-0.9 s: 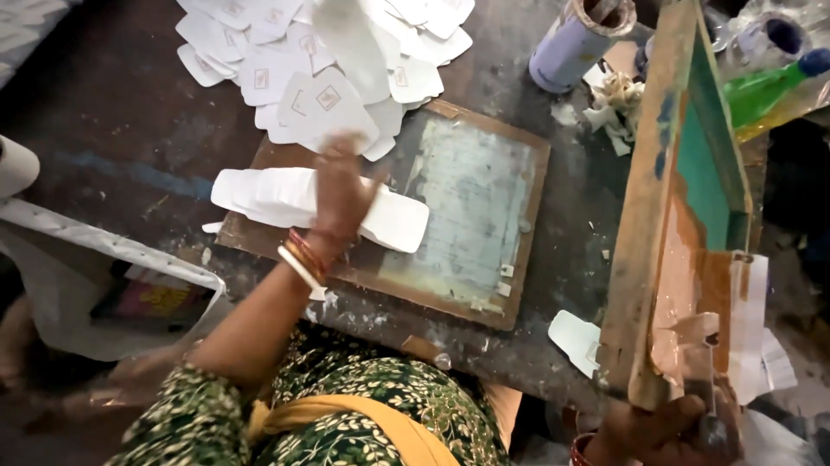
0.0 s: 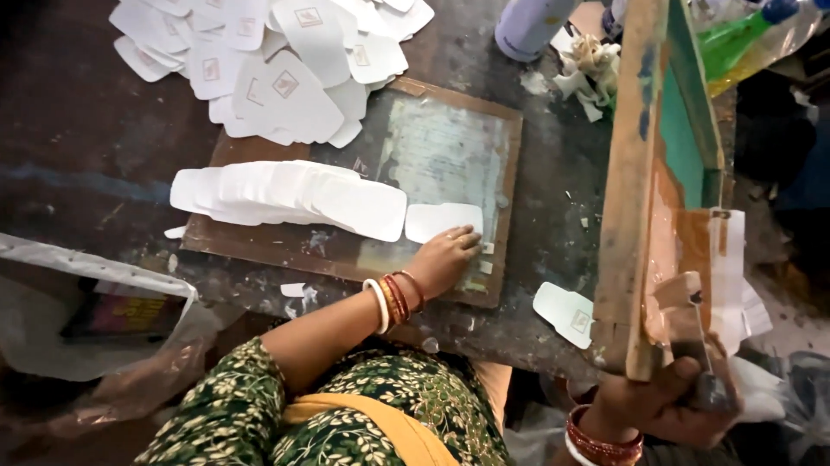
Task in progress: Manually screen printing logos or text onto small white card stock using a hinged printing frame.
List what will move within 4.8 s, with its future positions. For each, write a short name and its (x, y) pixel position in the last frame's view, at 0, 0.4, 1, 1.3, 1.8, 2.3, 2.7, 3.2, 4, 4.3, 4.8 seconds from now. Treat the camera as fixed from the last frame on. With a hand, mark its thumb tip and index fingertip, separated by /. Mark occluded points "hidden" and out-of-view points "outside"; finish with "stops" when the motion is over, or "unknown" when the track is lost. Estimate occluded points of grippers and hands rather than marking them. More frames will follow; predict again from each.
wooden screen printing frame: (661, 194) (665, 198) (572, 219) (566, 218) (597, 194) (643, 192) (649, 186) (664, 196) (570, 219) (563, 232) (582, 215)
ink-covered squeegee: (683, 317) (689, 319) (493, 259) (465, 236) (561, 305) (661, 322) (670, 325) (692, 324) (479, 262) (467, 209) (482, 276)
small white card: (444, 221) (442, 238) (418, 233) (418, 233) (450, 248) (346, 83) (312, 51) stops
small white card: (362, 207) (362, 207) (362, 207) (362, 207) (362, 207) (362, 207) (368, 212) (443, 236) (414, 229) stops
left hand: (463, 262)/(474, 251) (464, 282)/(477, 276) (433, 316)/(409, 303) (426, 317)/(400, 304) (454, 276)/(450, 263) (376, 171)/(369, 155) (407, 252)/(407, 244) (465, 278)/(478, 264) (434, 291)/(414, 293) (421, 317)/(393, 300) (436, 318)/(419, 301)
right hand: (692, 363)/(710, 354) (696, 365)/(710, 357) (485, 257)/(490, 252) (468, 253)/(464, 239) (563, 322)/(573, 311) (658, 361)/(677, 358) (665, 371)/(677, 345) (693, 366)/(706, 354) (483, 266)/(487, 256) (467, 223)/(461, 207) (488, 304)/(487, 288)

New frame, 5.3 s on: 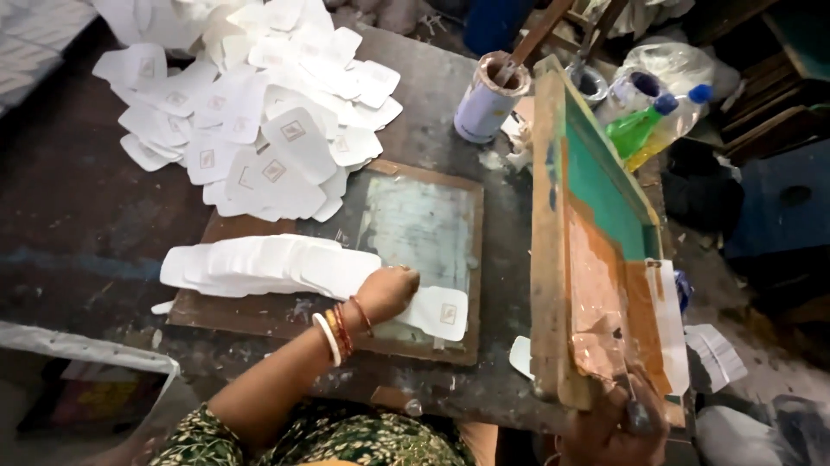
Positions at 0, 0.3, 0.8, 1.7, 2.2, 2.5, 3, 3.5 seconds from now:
wooden screen printing frame: (597, 246) (606, 254) (617, 254) (616, 256) (612, 257) (618, 256) (576, 251) (530, 279)
ink-covered squeegee: (607, 356) (621, 361) (631, 359) (660, 365) (654, 365) (662, 367) (562, 352) (470, 264)
small white card: (433, 311) (322, 91) (312, 115) (312, 115) (312, 115) (312, 115) (312, 115) hidden
small white card: (342, 271) (342, 271) (358, 282) (356, 284) (399, 304) (422, 303) (404, 300) (404, 300)
left hand: (407, 281)/(405, 277) (355, 231)/(341, 216) (366, 300)/(363, 288) (365, 308)/(363, 291) (426, 333)/(430, 319) (441, 335)/(454, 325) (444, 381)/(450, 375) (410, 383)/(392, 369)
right hand: (617, 390)/(628, 378) (626, 388)/(612, 369) (646, 391)/(633, 368) (672, 409)/(678, 401) (669, 408)/(681, 401) (675, 413)/(689, 413) (567, 369)/(580, 361) (479, 267)/(477, 260)

